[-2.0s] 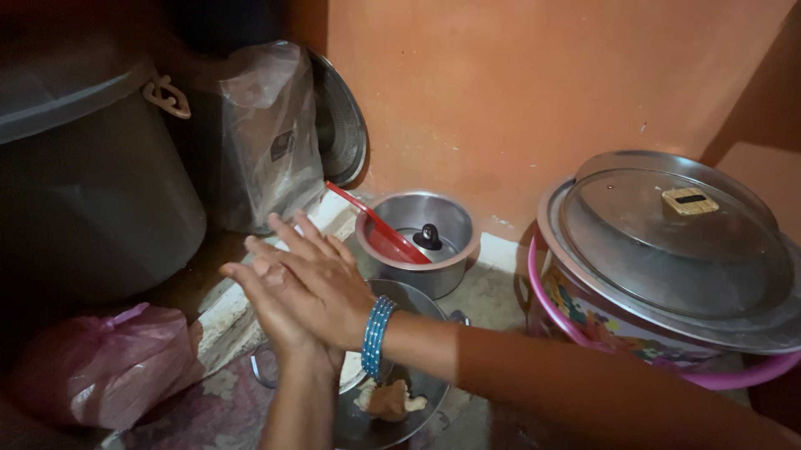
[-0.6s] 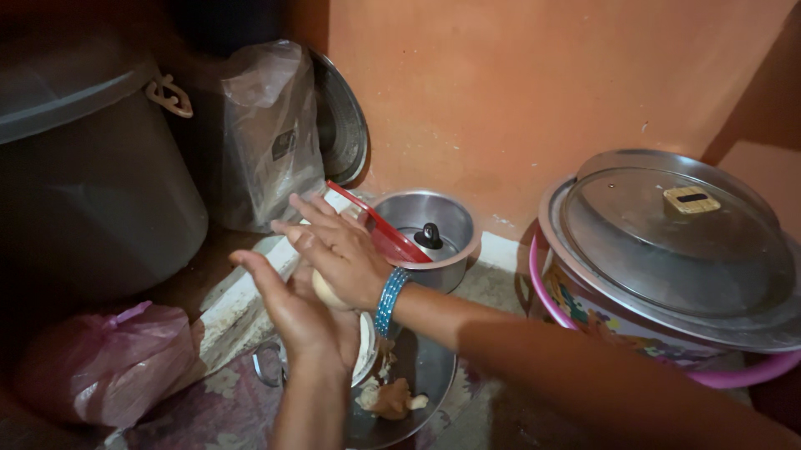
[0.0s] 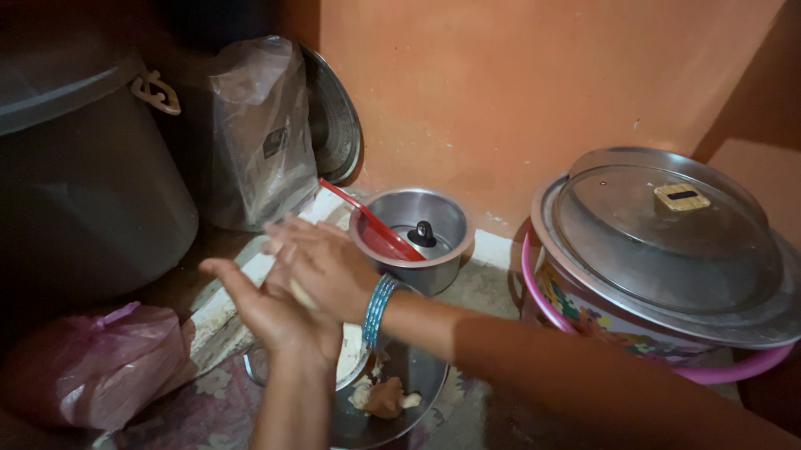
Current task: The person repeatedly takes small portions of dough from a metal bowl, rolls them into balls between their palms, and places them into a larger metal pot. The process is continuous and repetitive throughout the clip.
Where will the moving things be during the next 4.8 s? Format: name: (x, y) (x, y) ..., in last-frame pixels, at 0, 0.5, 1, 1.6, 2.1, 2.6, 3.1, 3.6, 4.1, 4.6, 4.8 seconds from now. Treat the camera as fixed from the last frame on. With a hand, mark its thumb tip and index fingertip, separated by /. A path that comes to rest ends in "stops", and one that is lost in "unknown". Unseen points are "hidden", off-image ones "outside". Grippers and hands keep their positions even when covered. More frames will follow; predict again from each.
small dough ball: (304, 294) (293, 286) (303, 283) (313, 280) (352, 279) (391, 298) (389, 311) stops
left hand: (209, 271)/(293, 234) (194, 270)/(285, 231) (197, 273)/(268, 227) (218, 262)/(306, 220) (289, 277)/(315, 277) (328, 279)/(341, 280) (322, 302)/(335, 300) (298, 313)/(309, 310) (298, 311)/(308, 307) (285, 317)/(296, 315) (281, 321)/(295, 319)
right hand: (282, 252)/(264, 249) (272, 250)/(253, 234) (257, 274)/(231, 252) (285, 212)/(258, 219) (353, 305)/(348, 280) (395, 312)/(389, 286) (396, 306)/(384, 300) (387, 345)/(387, 341) (384, 411)/(378, 380) (395, 395)/(371, 381) (396, 380)/(382, 370)

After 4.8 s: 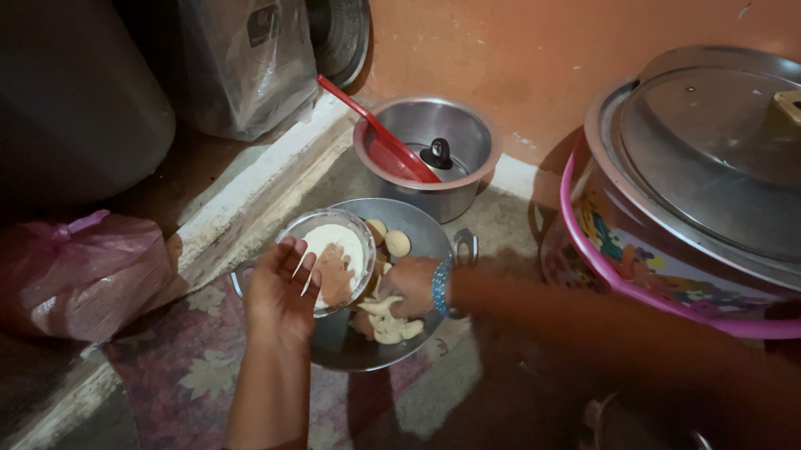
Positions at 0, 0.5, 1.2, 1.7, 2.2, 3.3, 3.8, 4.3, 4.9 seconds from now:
portion of dough: (379, 305) (362, 241) (299, 259) (319, 250) (332, 254) hidden hidden (249, 153) (240, 207)
left hand: (273, 245)/(289, 243) (264, 251)/(277, 247) (197, 262)/(237, 247) (204, 263)/(243, 256) (211, 236)/(275, 222) (235, 129)/(249, 114) (149, 151)/(226, 120) (202, 116)/(195, 81) (134, 146)/(208, 140)
right hand: (399, 312)/(385, 301) (373, 229)/(357, 235) (312, 270)/(303, 263) (322, 250)/(307, 235) (354, 258)/(310, 240) (276, 105)/(270, 141) (236, 135)/(220, 106) (234, 89)/(234, 53) (205, 144)/(209, 140)

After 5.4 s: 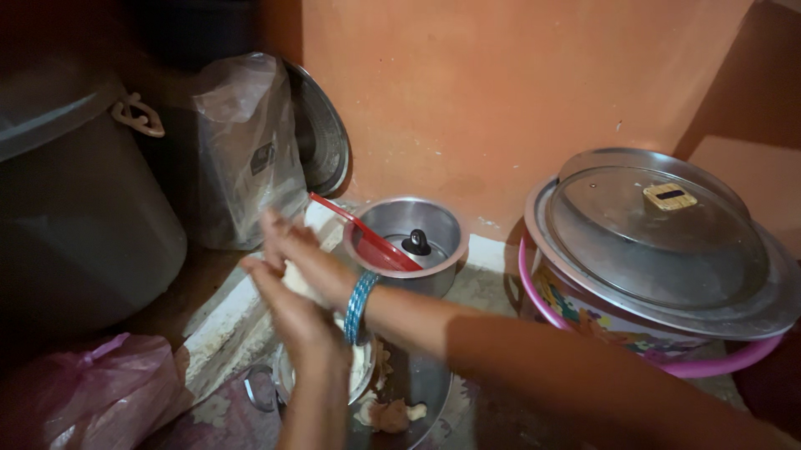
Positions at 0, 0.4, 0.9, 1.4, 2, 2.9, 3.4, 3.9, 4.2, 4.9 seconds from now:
portion of dough: (299, 283) (280, 304) (284, 270) (300, 298) (309, 288) (327, 282) (337, 279) (344, 286) (318, 315) (294, 294)
left hand: (245, 268)/(287, 238) (164, 294)/(203, 259) (252, 268)/(261, 258) (245, 258)/(273, 240) (250, 265)/(275, 234) (260, 268)/(266, 244) (299, 258)/(316, 216) (286, 268)/(340, 238) (242, 276)/(255, 242) (261, 279)/(275, 246)
right hand: (276, 224)/(273, 233) (264, 242)/(232, 283) (260, 274)/(254, 222) (271, 239)/(262, 242) (302, 217)/(289, 225) (268, 287)/(252, 238) (315, 188)/(289, 213) (317, 209)/(325, 205) (315, 245)/(288, 268) (267, 302)/(263, 236)

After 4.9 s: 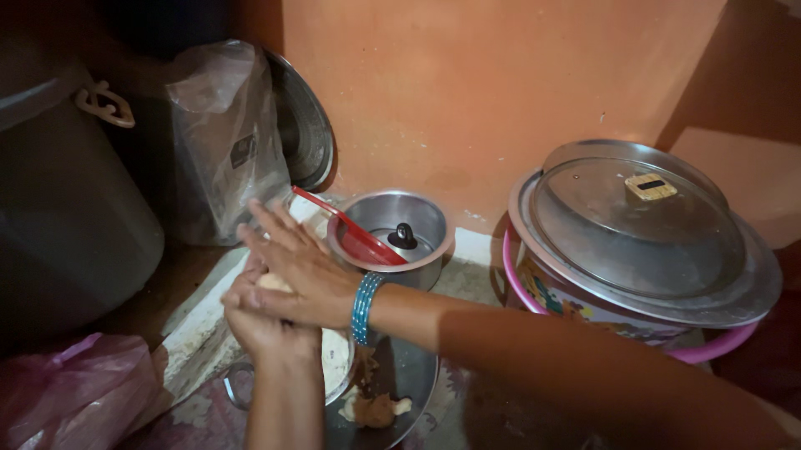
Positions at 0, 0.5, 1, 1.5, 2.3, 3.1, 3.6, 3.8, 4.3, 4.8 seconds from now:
portion of dough: (275, 286) (312, 292) (324, 300) (322, 291) (298, 308) (329, 286) (300, 290) (307, 285) (297, 302) (279, 302)
left hand: (240, 272)/(256, 238) (241, 274)/(258, 242) (241, 269)/(277, 238) (296, 263)/(269, 246) (279, 280)/(279, 268) (264, 270)/(318, 242) (235, 293)/(282, 270) (283, 265)/(283, 250) (227, 282)/(264, 268) (206, 297)/(255, 264)
right hand: (246, 295)/(241, 227) (261, 240)/(254, 238) (273, 236)/(266, 244) (304, 236)/(298, 262) (281, 280)/(283, 270) (291, 239)/(296, 204) (274, 239)/(259, 249) (298, 187)/(273, 223) (277, 217)/(273, 235) (261, 253)/(251, 263)

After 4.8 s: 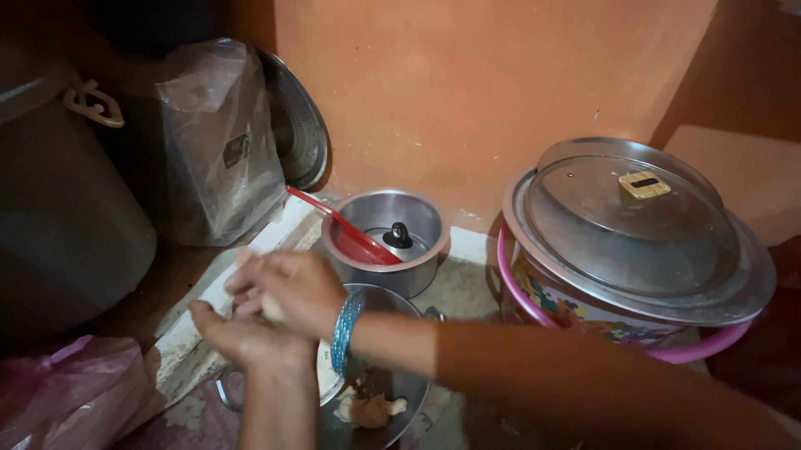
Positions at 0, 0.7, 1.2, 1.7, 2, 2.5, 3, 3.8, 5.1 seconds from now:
portion of dough: (272, 305) (293, 319) (301, 307) (333, 283) (275, 315) (299, 282) (279, 305) (254, 327) (296, 303)
left hand: (197, 301)/(247, 267) (210, 295)/(250, 283) (216, 293)/(275, 275) (260, 284)/(323, 249) (198, 296)/(251, 258) (254, 266)/(276, 254) (247, 269)/(263, 276) (217, 311)/(246, 298) (196, 285)/(279, 244)
right hand: (252, 256)/(244, 266) (272, 228)/(263, 246) (286, 217)/(277, 225) (309, 194)/(307, 191) (248, 260)/(254, 260) (301, 231)/(301, 231) (272, 311)/(271, 292) (366, 353)/(350, 348) (267, 266)/(252, 249)

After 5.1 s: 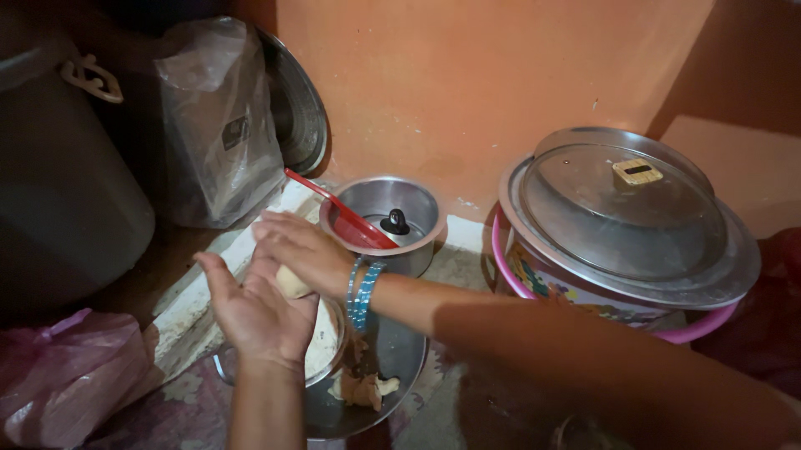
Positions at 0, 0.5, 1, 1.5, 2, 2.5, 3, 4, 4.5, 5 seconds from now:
portion of dough: (293, 281) (307, 278) (300, 296) (282, 312) (293, 304) (291, 298) (286, 268) (312, 271) (310, 297) hidden
left hand: (195, 259)/(277, 222) (208, 256)/(285, 215) (208, 267)/(271, 229) (197, 257)/(233, 226) (194, 263)/(231, 207) (217, 258)/(285, 218) (194, 263)/(272, 223) (199, 258)/(298, 219) (218, 273)/(277, 243) (213, 278)/(247, 234)
right hand: (265, 244)/(250, 227) (273, 204)/(253, 195) (249, 227)/(241, 213) (236, 250)/(212, 237) (244, 254)/(225, 236) (258, 181)/(226, 190) (258, 237)/(251, 213) (259, 222)/(245, 206) (251, 249)/(227, 219) (246, 274)/(228, 249)

